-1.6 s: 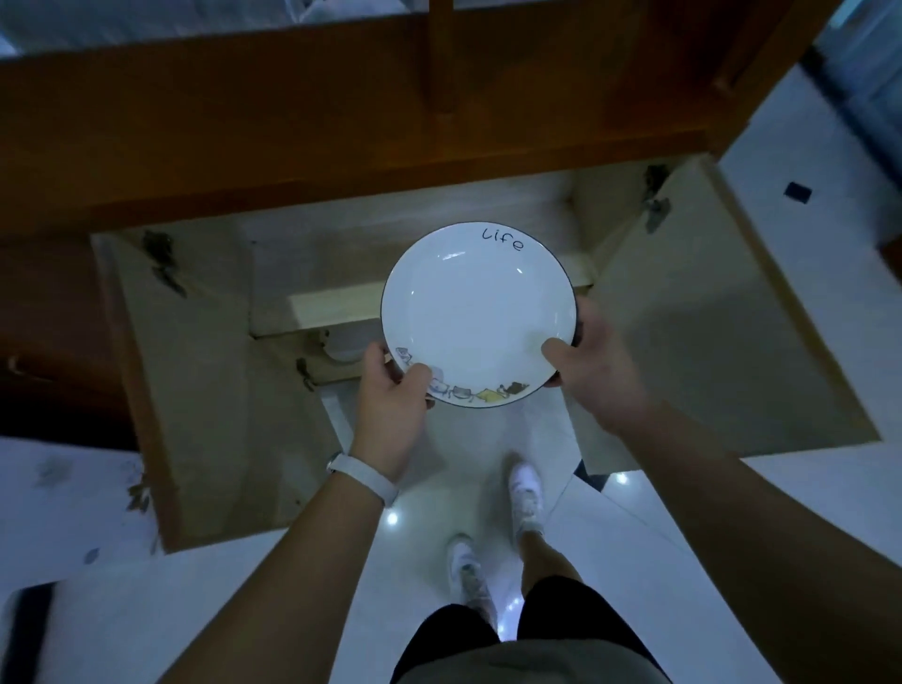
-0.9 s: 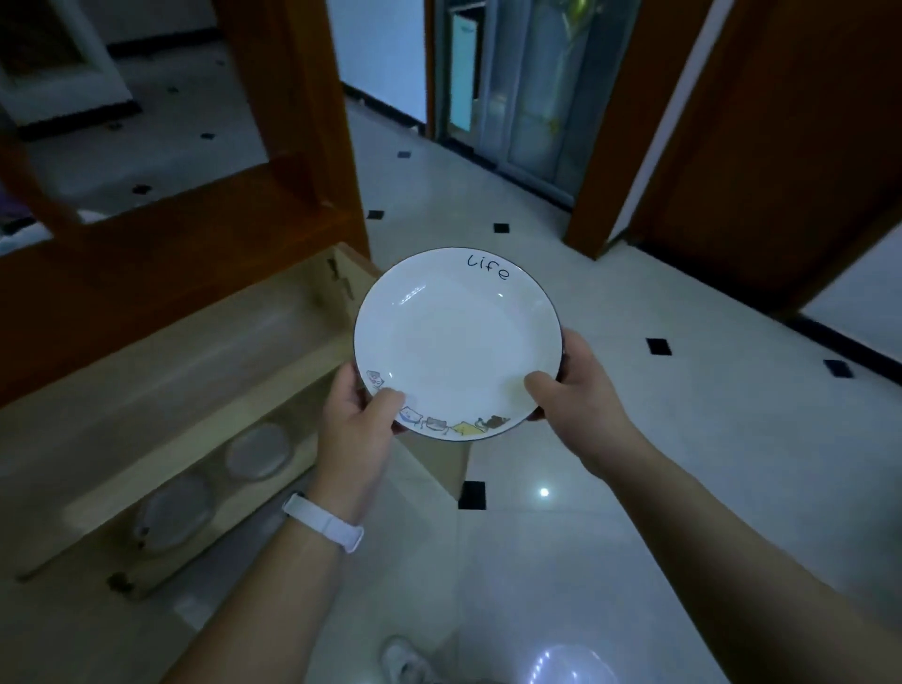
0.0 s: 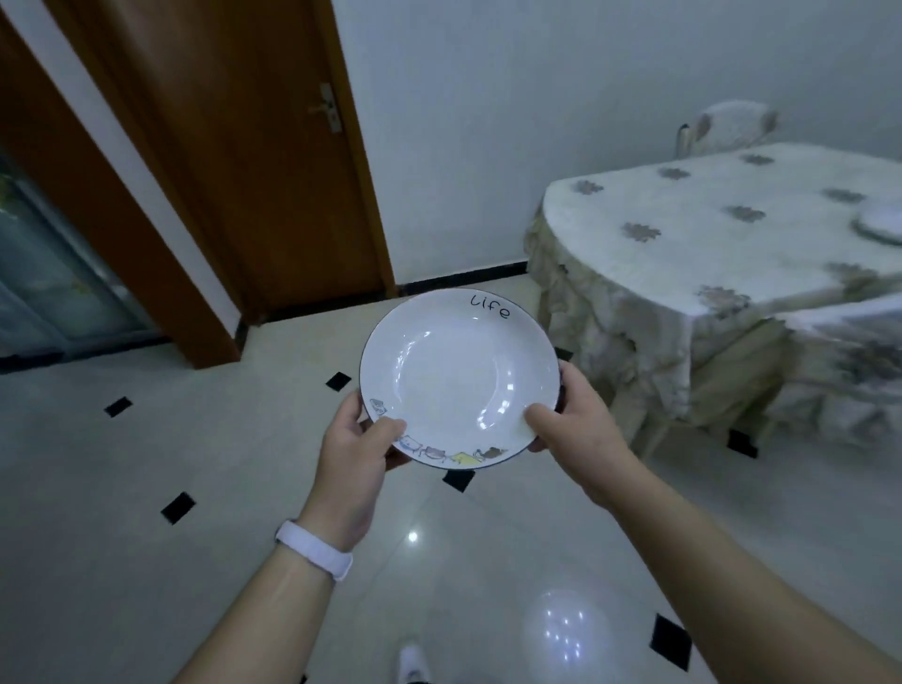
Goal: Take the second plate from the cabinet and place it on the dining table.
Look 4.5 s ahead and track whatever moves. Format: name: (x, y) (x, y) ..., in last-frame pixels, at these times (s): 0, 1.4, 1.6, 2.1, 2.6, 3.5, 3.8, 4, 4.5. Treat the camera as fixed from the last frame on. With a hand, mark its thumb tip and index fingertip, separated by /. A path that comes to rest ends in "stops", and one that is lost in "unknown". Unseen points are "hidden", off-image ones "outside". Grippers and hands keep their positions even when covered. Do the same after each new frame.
white "Life" plate with cartoon cats: (459, 379) (580, 229) (600, 207) (673, 171) (719, 175) (755, 186) (765, 213) (766, 231) (760, 252)
left hand: (403, 427)/(403, 391) (536, 244)/(550, 225) (558, 222)/(570, 204) (630, 184)/(644, 170) (677, 182)/(695, 169) (718, 189)/(736, 179) (729, 211)/(743, 205) (730, 226)/(744, 222) (724, 245)/(732, 240)
right hand: (531, 412)/(523, 371) (613, 263)/(617, 230) (628, 232)/(638, 210) (699, 197)/(709, 174) (736, 202)/(751, 186) (755, 213)/(782, 201) (765, 236)/(789, 232) (767, 252)/(789, 254) (763, 267)/(787, 275)

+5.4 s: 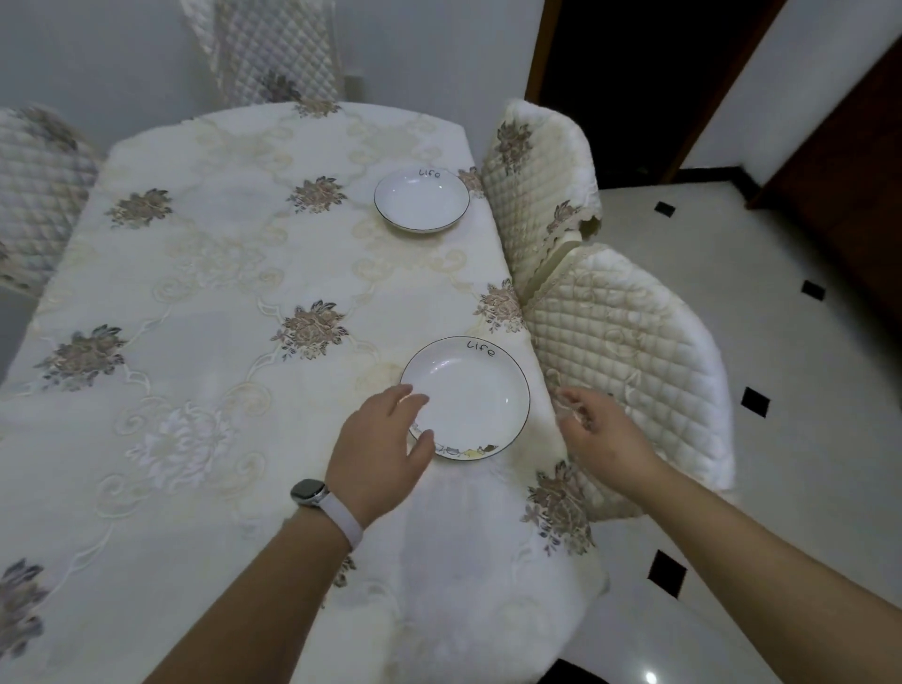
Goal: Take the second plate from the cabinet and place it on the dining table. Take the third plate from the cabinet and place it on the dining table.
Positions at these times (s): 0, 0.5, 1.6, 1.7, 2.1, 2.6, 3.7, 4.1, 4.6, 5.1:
left hand: (427, 432)/(422, 406) (531, 524)/(530, 477) outside outside outside outside unknown
right hand: (557, 412)/(556, 394) (673, 536)/(675, 485) outside outside outside unknown

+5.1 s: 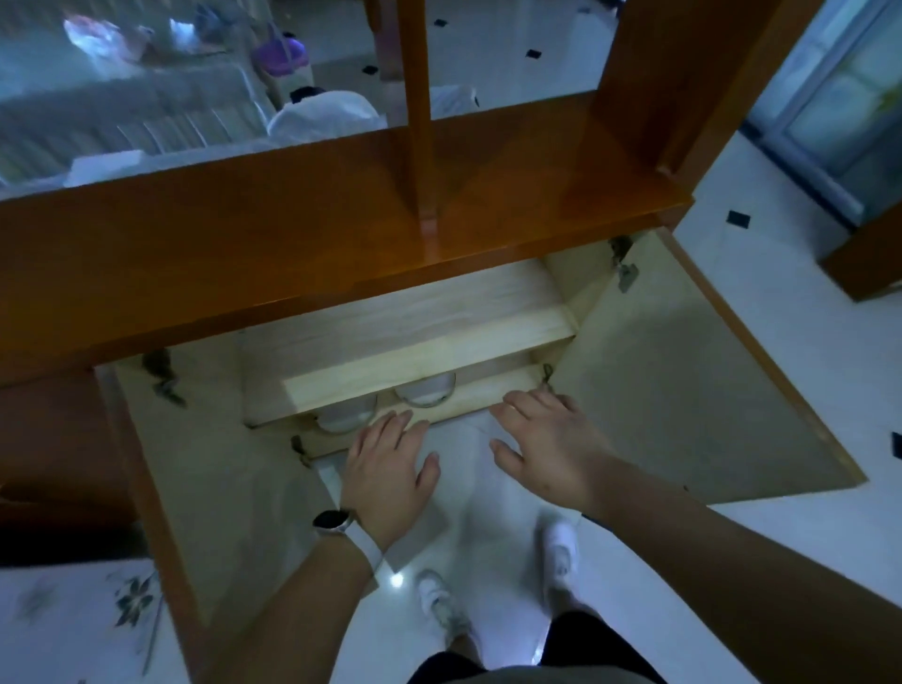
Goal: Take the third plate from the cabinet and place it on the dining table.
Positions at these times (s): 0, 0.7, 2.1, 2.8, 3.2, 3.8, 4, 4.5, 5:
white "Life" plate with cartoon cats: (424, 388) (424, 388) (426, 382) (428, 383) (438, 402) (462, 446) (471, 444) (515, 444) (739, 544)
left hand: (429, 458)/(420, 436) (445, 426)/(436, 414) (413, 404)/(407, 410) (415, 404)/(405, 398) (427, 422)/(413, 407) (450, 472)/(431, 448) (446, 473)/(436, 442) (477, 473)/(470, 428) (661, 562)/(660, 486)
right hand: (499, 442)/(507, 421) (480, 410)/(484, 402) (445, 387)/(453, 371) (452, 388)/(456, 377) (462, 410)/(465, 395) (496, 457)/(495, 431) (511, 463)/(508, 435) (568, 484)/(572, 447) (808, 631)/(835, 571)

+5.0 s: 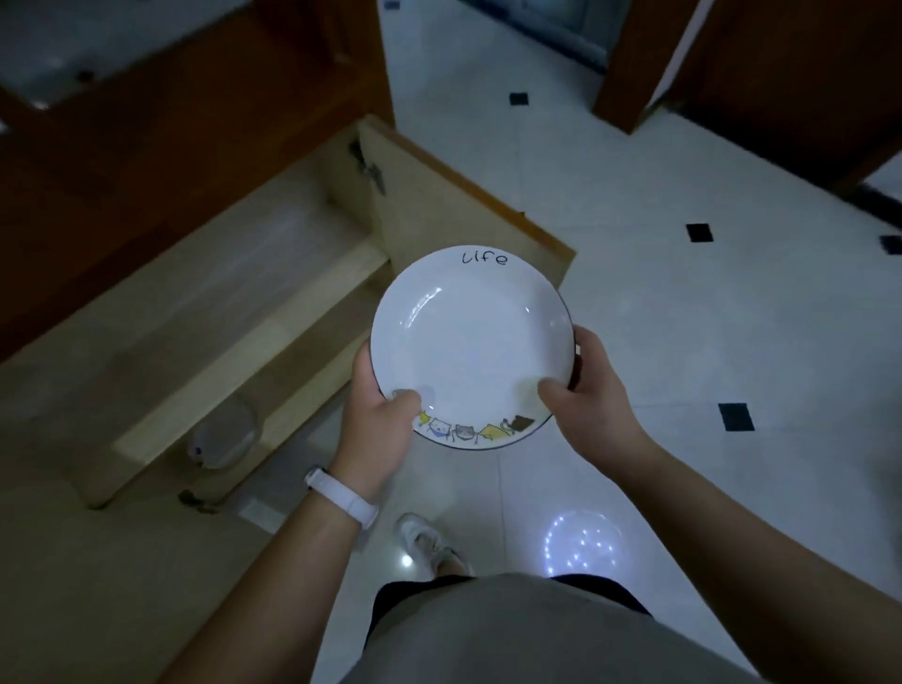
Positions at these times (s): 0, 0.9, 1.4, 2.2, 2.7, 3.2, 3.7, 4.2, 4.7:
white "Life" plate with cartoon cats: (472, 347) outside outside outside outside outside outside outside outside
left hand: (427, 396)/(406, 337) outside outside outside outside outside outside outside outside
right hand: (550, 384)/(554, 330) outside outside outside outside outside outside outside outside

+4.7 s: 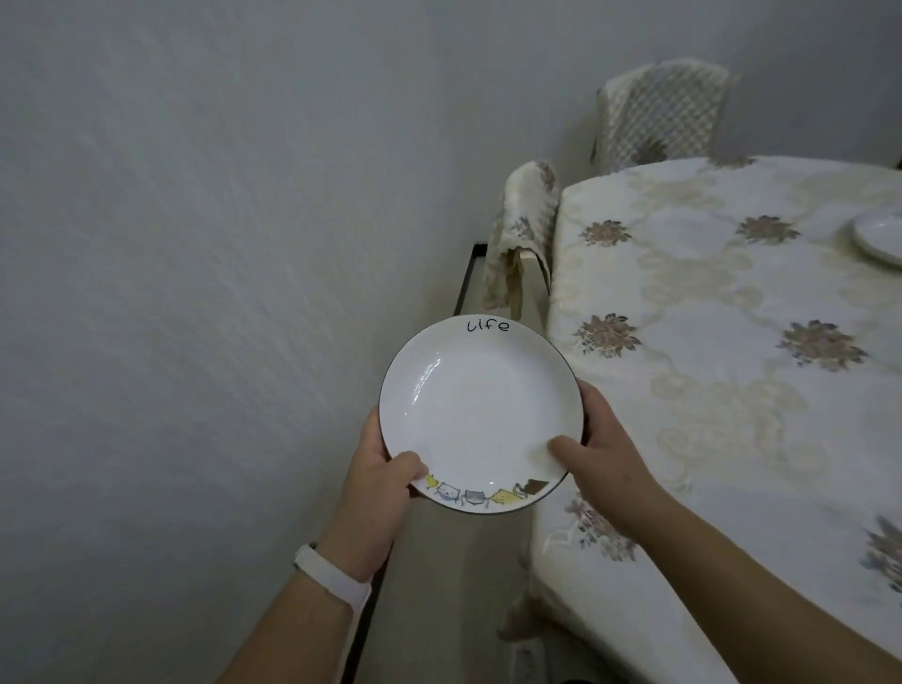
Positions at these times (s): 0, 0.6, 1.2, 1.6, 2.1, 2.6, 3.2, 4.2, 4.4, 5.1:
white "Life" plate with cartoon cats: (481, 413) (579, 328) (573, 272) (586, 291) (645, 327) (672, 369) (659, 405) stops
left hand: (424, 471)/(423, 399) (520, 354)/(534, 307) (519, 284)/(554, 248) (533, 290)/(574, 267) (591, 310)/(635, 295) (625, 341)/(669, 338) (620, 376)/(649, 374) (664, 315)/(684, 318) (666, 292)/(689, 301) (619, 304)/(651, 321)
right hand: (554, 448)/(553, 380) (633, 378)/(654, 326) (598, 324)/(640, 291) (592, 345)/(644, 325) (636, 383)/(694, 379) (655, 420)/(709, 428) (643, 445)/(687, 459) (687, 418)/(723, 445) (676, 379)/(715, 401) (598, 343)/(629, 386)

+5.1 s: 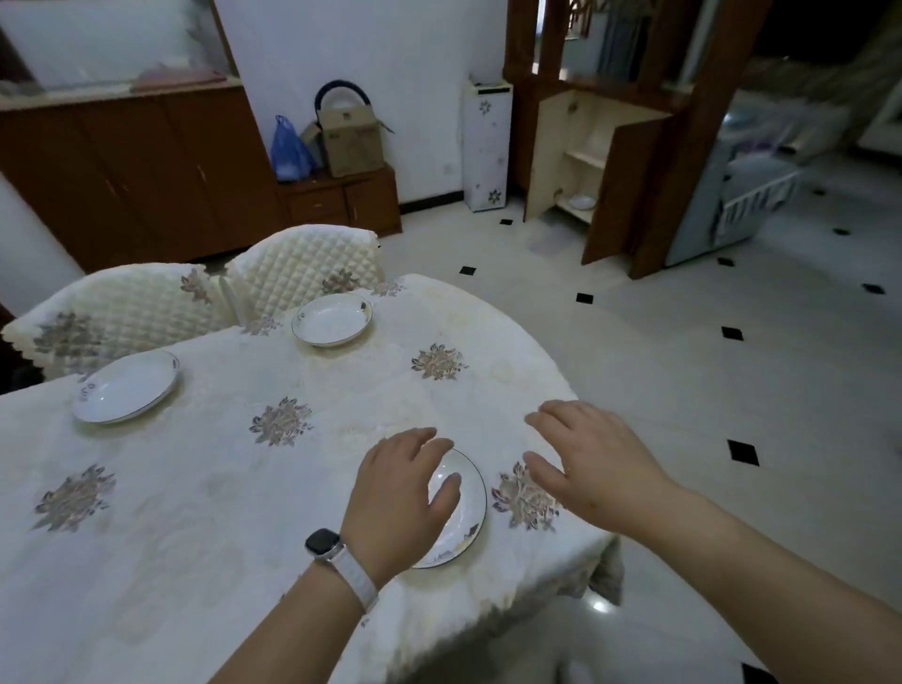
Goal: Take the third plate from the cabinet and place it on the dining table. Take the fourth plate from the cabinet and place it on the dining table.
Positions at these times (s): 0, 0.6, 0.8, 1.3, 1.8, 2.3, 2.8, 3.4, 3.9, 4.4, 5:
left hand: (451, 477)/(445, 450) (673, 368)/(657, 349) (748, 349)/(727, 334) (801, 312)/(781, 302) (732, 244)/(719, 241) (694, 192)/(685, 189) (677, 160)/(667, 160) (633, 135)/(624, 136) (567, 113)/(563, 113) (549, 107)/(547, 108) (540, 94)/(537, 95)
right hand: (531, 457)/(536, 432) (741, 368)/(733, 362) (807, 347)/(791, 340) (859, 315)/(847, 312) (787, 239)/(780, 243) (742, 182)/(736, 187) (705, 157)/(699, 158) (655, 131)/(651, 134) (589, 107)/(589, 109) (569, 100)/(571, 104) (557, 91)/(558, 96)

